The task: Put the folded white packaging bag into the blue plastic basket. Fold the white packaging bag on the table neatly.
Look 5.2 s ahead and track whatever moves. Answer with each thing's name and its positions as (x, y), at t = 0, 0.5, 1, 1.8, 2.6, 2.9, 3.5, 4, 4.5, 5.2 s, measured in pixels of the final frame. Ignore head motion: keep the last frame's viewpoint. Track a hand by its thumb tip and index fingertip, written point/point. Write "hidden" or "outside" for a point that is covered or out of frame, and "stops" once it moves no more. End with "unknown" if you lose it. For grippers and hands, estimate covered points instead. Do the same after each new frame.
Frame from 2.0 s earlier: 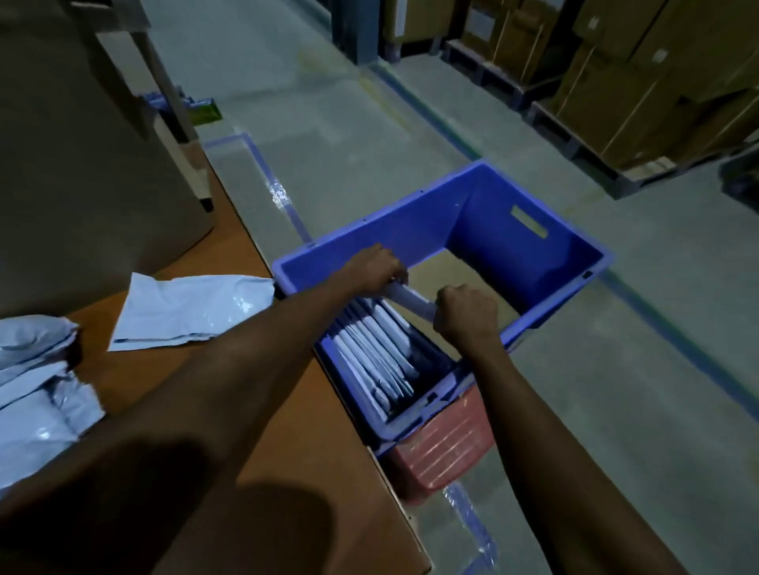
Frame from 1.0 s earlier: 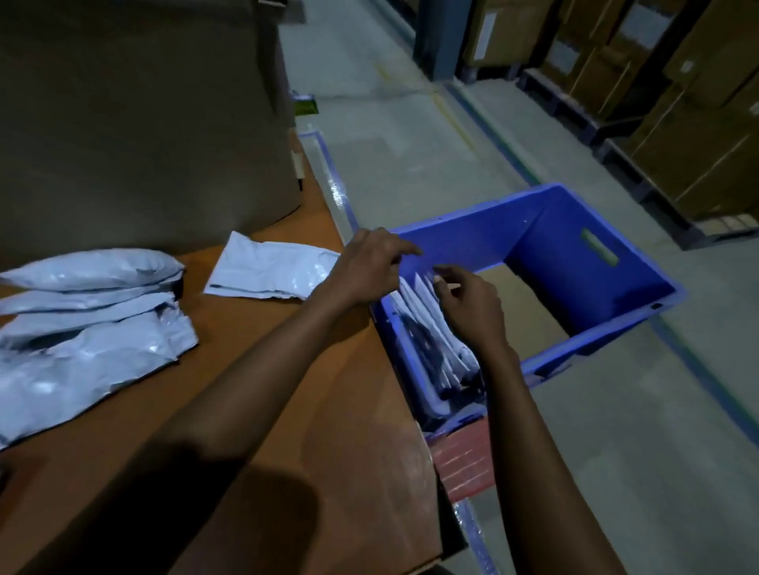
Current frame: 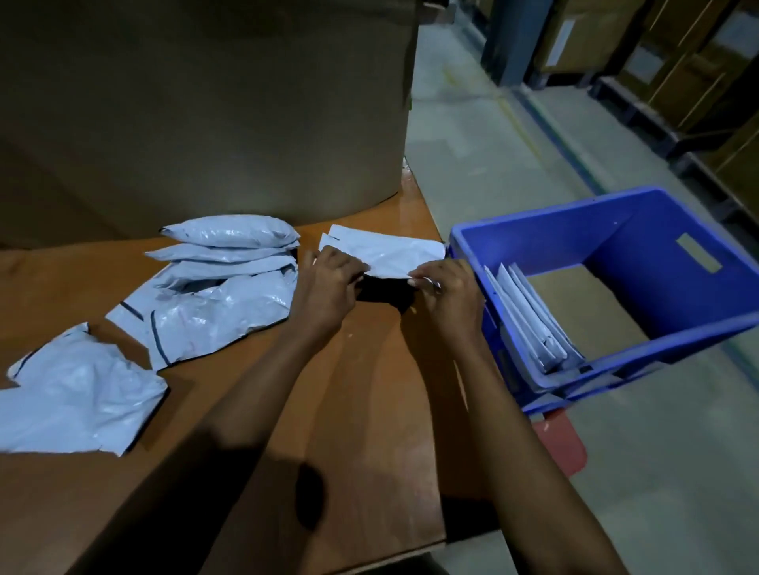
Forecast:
white packaging bag: (382, 254) (374, 346) (375, 346) (376, 343) (370, 342) (373, 342) (372, 343) (372, 347) stops
left hand: (351, 277)/(360, 267) (363, 350)/(360, 318) (360, 353)/(351, 315) (364, 348)/(353, 311) (385, 353)/(385, 342) (373, 366)/(375, 354) (322, 377)/(333, 363) (308, 366)/(319, 344) (324, 357)/(319, 322) (353, 355)/(350, 319)
right hand: (420, 278)/(418, 275) (385, 349)/(387, 328) (373, 352)/(389, 317) (375, 345)/(392, 313) (409, 348)/(413, 335) (411, 368)/(412, 360) (375, 383)/(375, 374) (348, 360)/(349, 343) (334, 352)/(343, 317) (369, 350)/(380, 318)

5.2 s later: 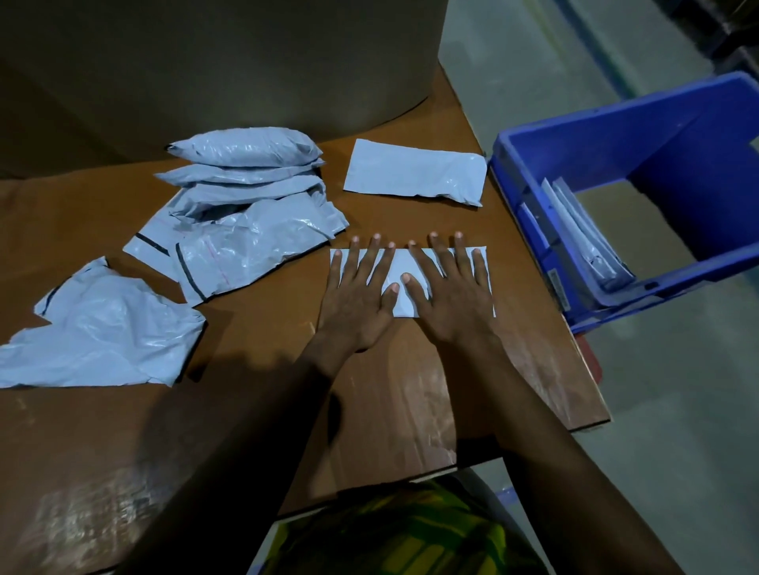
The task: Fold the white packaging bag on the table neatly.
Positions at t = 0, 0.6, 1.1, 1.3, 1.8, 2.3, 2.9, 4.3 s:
left hand: (395, 283)/(387, 246) (382, 295)/(387, 247) (386, 322)/(384, 289) (404, 281)/(400, 253) (408, 293)/(398, 254) (408, 292)/(398, 255) (408, 295)/(398, 260) (369, 291)/(360, 253)
right hand: (411, 278)/(420, 244) (437, 294)/(438, 241) (448, 319)/(448, 299) (431, 274)/(431, 250) (424, 288)/(429, 255) (448, 278)/(452, 265) (442, 305)/(449, 293) (383, 288)/(383, 254)

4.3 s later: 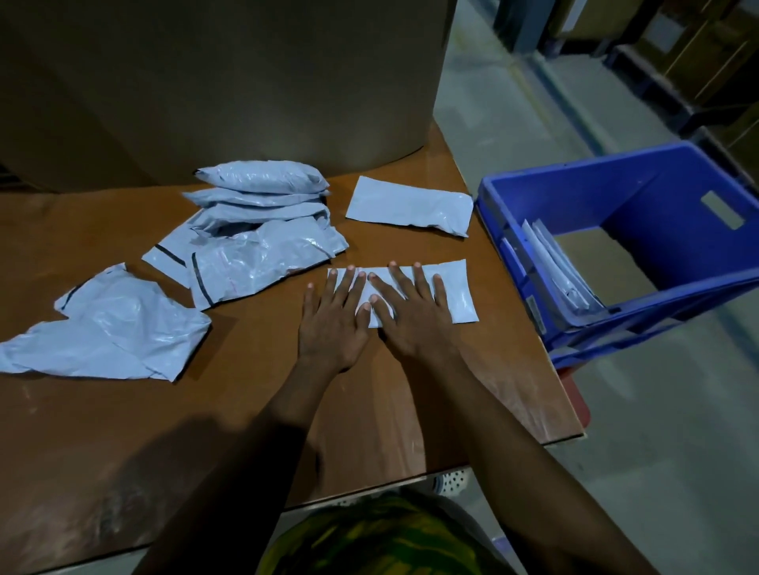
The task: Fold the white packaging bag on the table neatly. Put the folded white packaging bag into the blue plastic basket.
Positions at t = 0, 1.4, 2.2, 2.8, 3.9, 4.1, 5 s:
white packaging bag: (401, 294) (505, 259) (577, 259) (568, 283) hidden hidden hidden
white packaging bag: (410, 206) (410, 206) (410, 206) (410, 206) (409, 198) (405, 215) (397, 301)
left hand: (364, 303)/(357, 270) (425, 242)/(426, 218) (567, 248)/(567, 224) (544, 251)/(557, 222) (381, 224)/(386, 197) (377, 239)/(379, 212) (383, 315)/(383, 282)
right hand: (377, 301)/(378, 273) (492, 241)/(510, 233) (578, 241)/(580, 240) (550, 245)/(544, 258) (412, 217)/(405, 209) (417, 240)/(405, 223) (401, 306)/(402, 281)

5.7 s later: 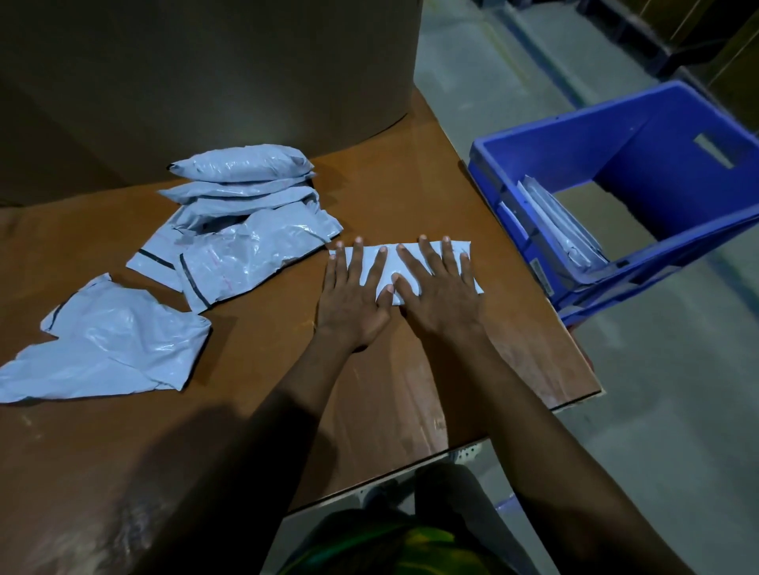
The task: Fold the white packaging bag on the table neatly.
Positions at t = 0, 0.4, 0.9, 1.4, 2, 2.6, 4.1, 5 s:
white packaging bag: (401, 272) (401, 275) (401, 276) (399, 278) (399, 279) (397, 280) (400, 278) (412, 242)
left hand: (388, 286)/(378, 250) (388, 292)/(379, 255) (381, 293)/(374, 256) (351, 288)/(339, 256) (393, 289)/(386, 254) (430, 279)/(433, 245) (382, 281)/(360, 242) (350, 264)/(358, 256)
right hand: (401, 280)/(408, 247) (402, 283)/(409, 251) (402, 283)/(408, 251) (364, 287)/(363, 256) (415, 281)/(420, 249) (459, 268)/(451, 242) (424, 266)/(421, 231) (478, 243)/(465, 230)

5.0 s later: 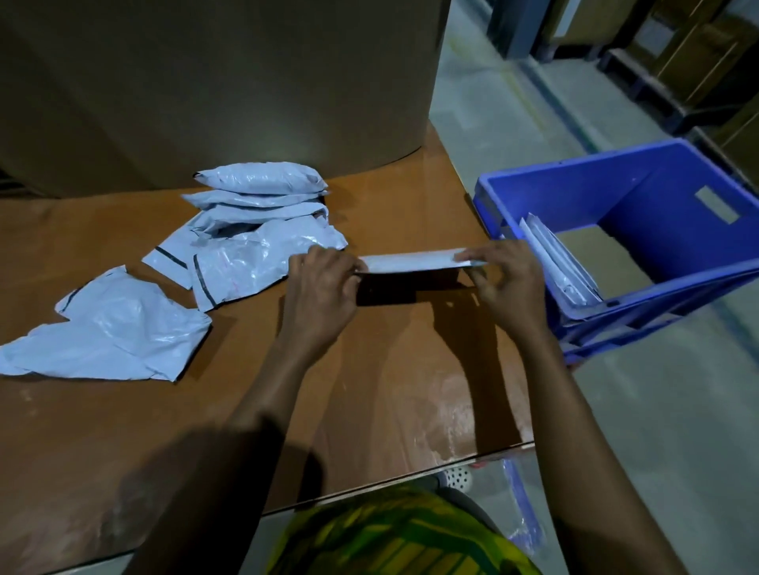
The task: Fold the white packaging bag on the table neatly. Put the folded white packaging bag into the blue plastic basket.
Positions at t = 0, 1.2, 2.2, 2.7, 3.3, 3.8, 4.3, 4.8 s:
white packaging bag: (410, 262) (400, 298) (400, 300) (399, 298) (400, 297) (401, 298) (431, 291) (616, 191)
left hand: (349, 277)/(358, 270) (376, 307)/(372, 273) (366, 323)/(377, 317) (382, 306)/(380, 274) (386, 306)/(383, 273) (392, 338)/(389, 322) (382, 270)/(390, 263) (563, 155)/(561, 151)
right hand: (473, 269)/(461, 255) (407, 299)/(409, 271) (419, 313)/(419, 300) (409, 304)/(415, 274) (408, 303)/(412, 275) (449, 321)/(446, 323) (477, 282)/(478, 275) (675, 194)/(669, 193)

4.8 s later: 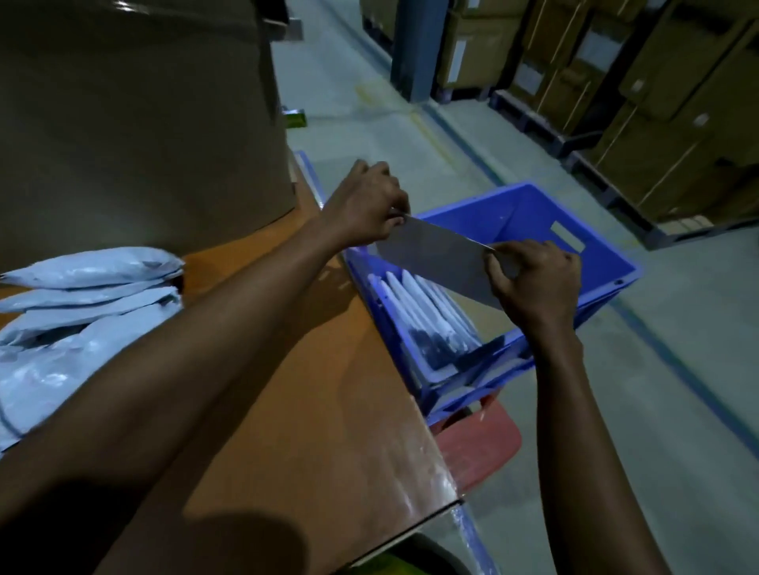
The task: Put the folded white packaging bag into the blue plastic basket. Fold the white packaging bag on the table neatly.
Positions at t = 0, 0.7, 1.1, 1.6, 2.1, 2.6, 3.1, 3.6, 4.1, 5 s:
white packaging bag: (439, 257) (460, 312) (463, 315) hidden hidden hidden hidden hidden hidden hidden
white packaging bag: (71, 365) (71, 365) (71, 365) (71, 365) (112, 349) (140, 341) (249, 394) (260, 392) (265, 391) (266, 387)
left hand: (397, 221)/(397, 216) (423, 274)/(429, 277) (438, 280)/(438, 277) (304, 279)/(311, 272) (98, 405)/(91, 365) (63, 407)/(78, 393) (211, 442)/(210, 424) (230, 416)/(214, 372) (235, 416)/(226, 371) (236, 402)/(224, 357)
right hand: (494, 253)/(493, 250) (468, 306)/(476, 304) (462, 288)/(462, 292) (324, 281)/(323, 283) (164, 361)/(140, 341) (209, 352)/(190, 341) (304, 416)/(293, 391) (245, 403)/(259, 363) (248, 396)/(266, 358) (249, 383)/(262, 346)

